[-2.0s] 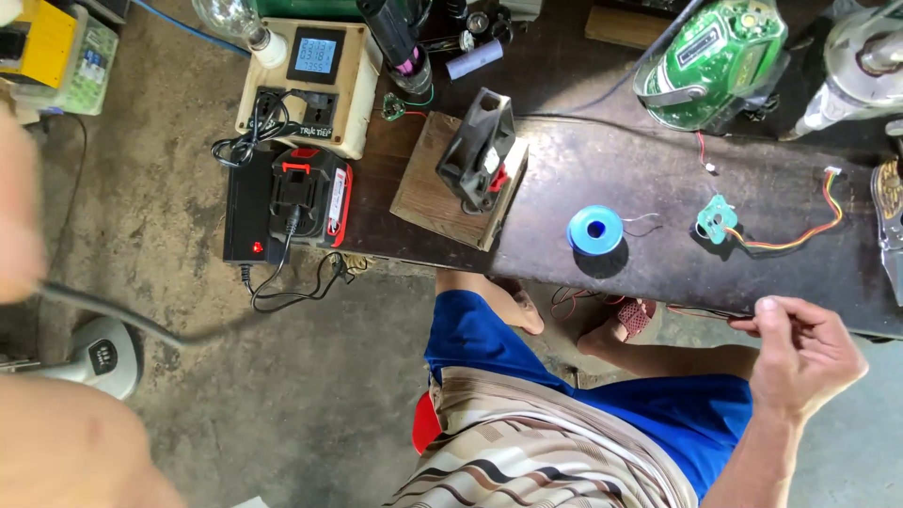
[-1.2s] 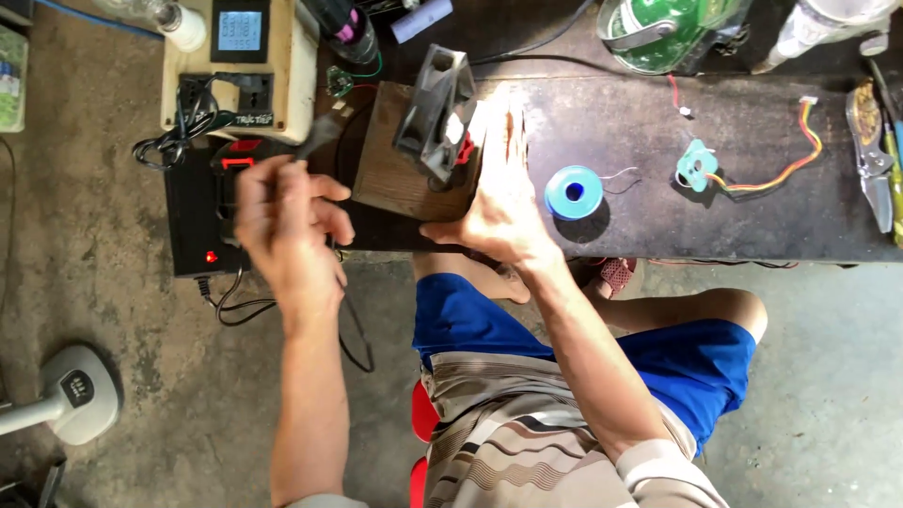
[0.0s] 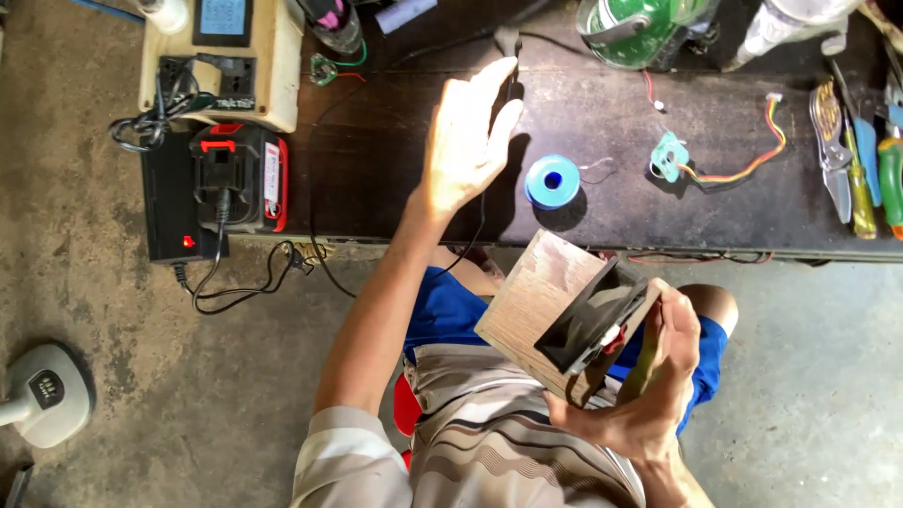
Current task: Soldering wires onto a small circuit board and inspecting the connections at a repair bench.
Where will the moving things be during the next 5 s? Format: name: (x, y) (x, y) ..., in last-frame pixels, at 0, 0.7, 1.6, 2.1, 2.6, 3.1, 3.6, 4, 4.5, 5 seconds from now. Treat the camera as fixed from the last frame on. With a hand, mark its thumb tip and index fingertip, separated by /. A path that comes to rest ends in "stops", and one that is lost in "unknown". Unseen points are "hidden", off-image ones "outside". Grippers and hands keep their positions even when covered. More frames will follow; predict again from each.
black fan on wooden base: (571, 317) (655, 273) (515, 197) (496, 202) (483, 189) (487, 191) (471, 199) (376, 378) (497, 325) (508, 256)
left hand: (512, 107)/(507, 68) (576, 376)/(536, 290) (477, 285)/(472, 214) (469, 287)/(467, 219) (465, 283)/(458, 200) (471, 277)/(458, 195) (464, 286)/(441, 194) (405, 369)/(382, 313) (488, 379)/(462, 307) (468, 275)/(450, 255)
right hand: (549, 393)/(683, 299) (588, 372)/(700, 293) (507, 289)/(611, 196) (502, 303)/(593, 207) (498, 297)/(592, 183) (496, 292)/(580, 179) (493, 311)/(569, 180) (542, 352)/(537, 300) (532, 320)/(526, 313) (535, 250)/(529, 260)

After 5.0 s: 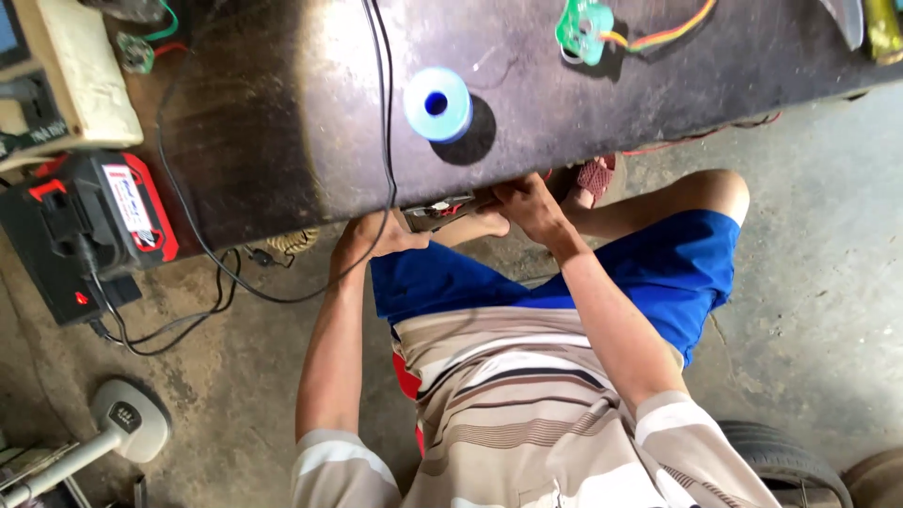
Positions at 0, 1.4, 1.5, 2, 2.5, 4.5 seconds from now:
blue solder spool: (437, 103) (431, 92) (417, 88) outside hidden hidden
green circuit board with colored wires: (583, 28) (583, 28) (583, 28) (583, 28) (583, 28) (520, 86)
left hand: (423, 235)/(402, 217) (446, 124)/(460, 98) (443, 118)/(447, 97) outside unknown
right hand: (486, 188)/(483, 201) (561, 238)/(558, 228) (582, 230)/(577, 220) (696, 37)/(707, 17) (609, 49)/outside unknown

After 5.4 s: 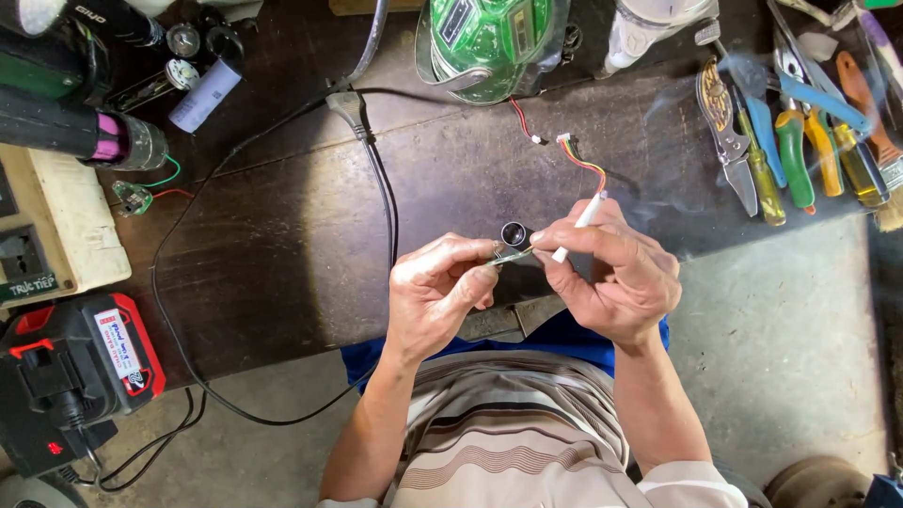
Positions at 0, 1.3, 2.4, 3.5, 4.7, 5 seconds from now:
green circuit board with colored wires: (511, 255) (503, 285) (501, 309) (498, 319) (515, 315) (510, 317)
white cigarette: (578, 229) (567, 249) (552, 282) (551, 294) (556, 273) (555, 277)
left hand: (492, 270)/(497, 256) (483, 292)/(481, 273) (489, 308)/(487, 285) (486, 324)/(488, 295) (490, 331)/(495, 289) (488, 326)/(495, 285)
right hand: (537, 244)/(551, 240) (534, 285)/(554, 250) (502, 327)/(528, 290) (501, 333)/(528, 308) (509, 339)/(540, 285) (503, 337)/(537, 289)

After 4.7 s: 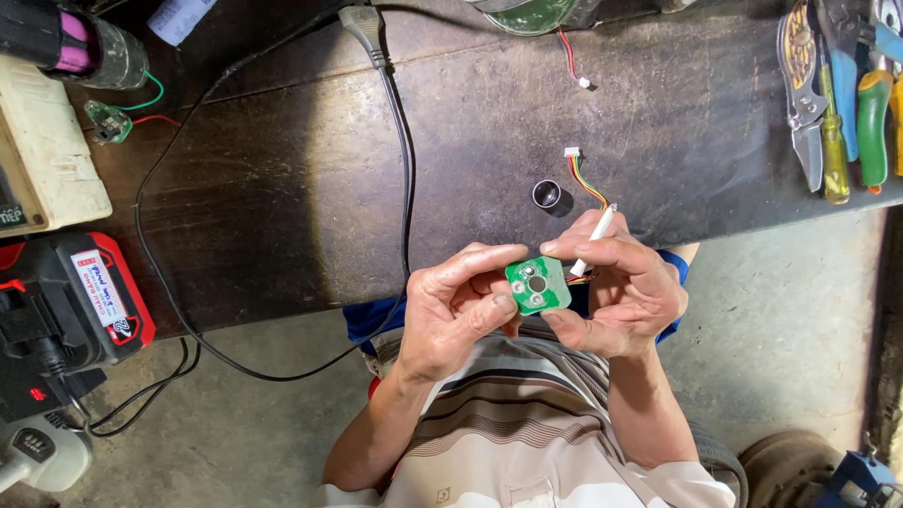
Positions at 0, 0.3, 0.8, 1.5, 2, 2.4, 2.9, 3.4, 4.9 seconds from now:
left hand: (513, 301)/(521, 255) (510, 295)/(521, 250) (515, 292)/(525, 249) (509, 283)/(523, 259) (513, 288)/(523, 255) (515, 287)/(525, 255) (516, 271)/(530, 242) (514, 280)/(527, 250) (518, 283)/(526, 247)
right hand: (534, 311)/(574, 254) (527, 308)/(572, 258) (524, 308)/(567, 267) (538, 310)/(573, 255) (553, 304)/(573, 245) (551, 303)/(577, 246) (543, 298)/(576, 248) (552, 296)/(577, 246) (557, 298)/(579, 246)

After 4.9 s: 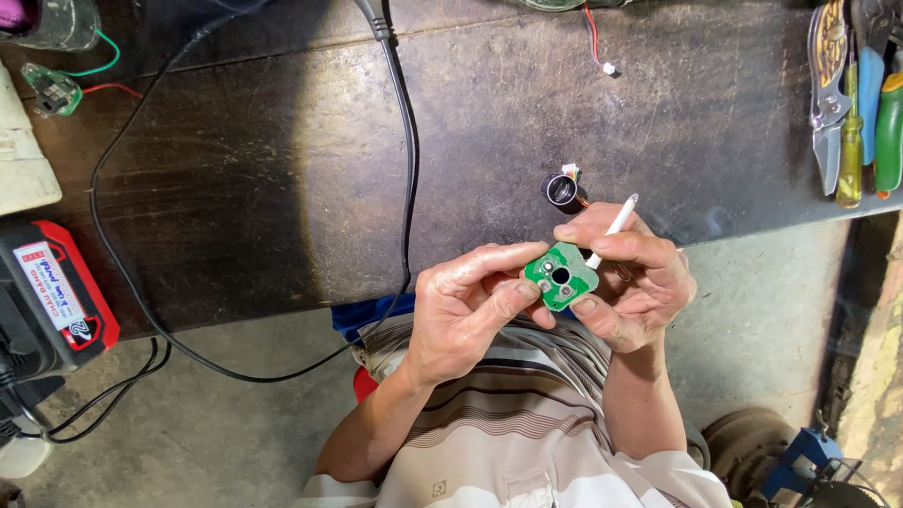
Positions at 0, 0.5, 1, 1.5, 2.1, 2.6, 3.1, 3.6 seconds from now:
green circuit board with colored wires: (560, 275) (558, 275) (560, 274) (558, 284) (562, 291) (561, 293) (563, 293) (566, 285)
white cigarette: (612, 231) (615, 232) (613, 235) (600, 242) (596, 247) (594, 249) (594, 249) (602, 234)
left hand: (534, 289)/(543, 250) (533, 281)/(548, 245) (534, 274)/(554, 243) (542, 283)/(558, 265) (541, 290)/(553, 285) (540, 290)/(550, 288) (542, 291)/(550, 292) (541, 285)/(549, 276)
right hand: (574, 305)/(600, 250) (566, 305)/(602, 252) (560, 308)/(598, 255) (566, 313)/(585, 264) (572, 316)/(582, 271) (573, 318)/(582, 273) (572, 317)/(581, 269) (583, 309)/(585, 256)

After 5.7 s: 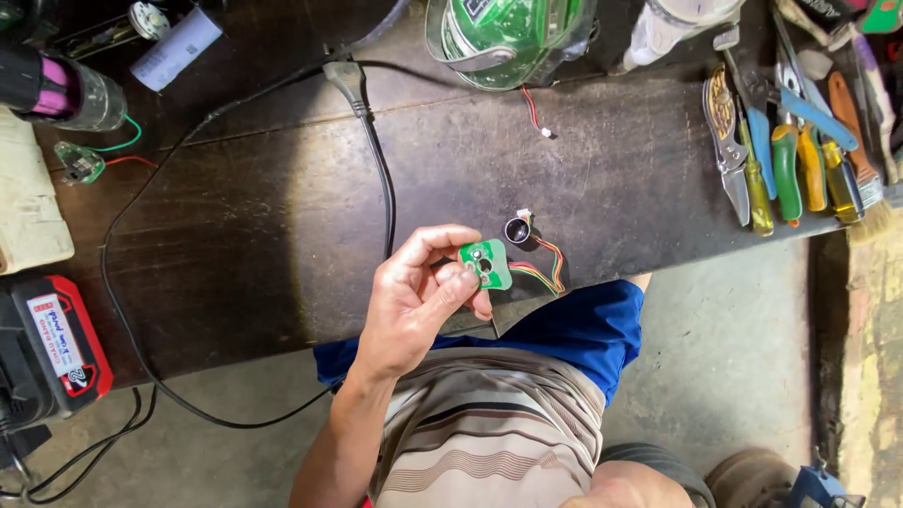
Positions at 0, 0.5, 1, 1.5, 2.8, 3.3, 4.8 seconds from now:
green circuit board with colored wires: (485, 265) (481, 268) (475, 284) (471, 278) (476, 269) (456, 260) (472, 300)
white cigarette: hidden hidden (614, 369) (548, 274) (545, 257) (569, 260) (717, 223)
left hand: (469, 277)/(474, 237) (468, 282)/(474, 239) (458, 291)/(463, 263) (459, 290)/(454, 263) (459, 278)/(464, 264) (443, 269)/(443, 252) (458, 294)/(470, 271)

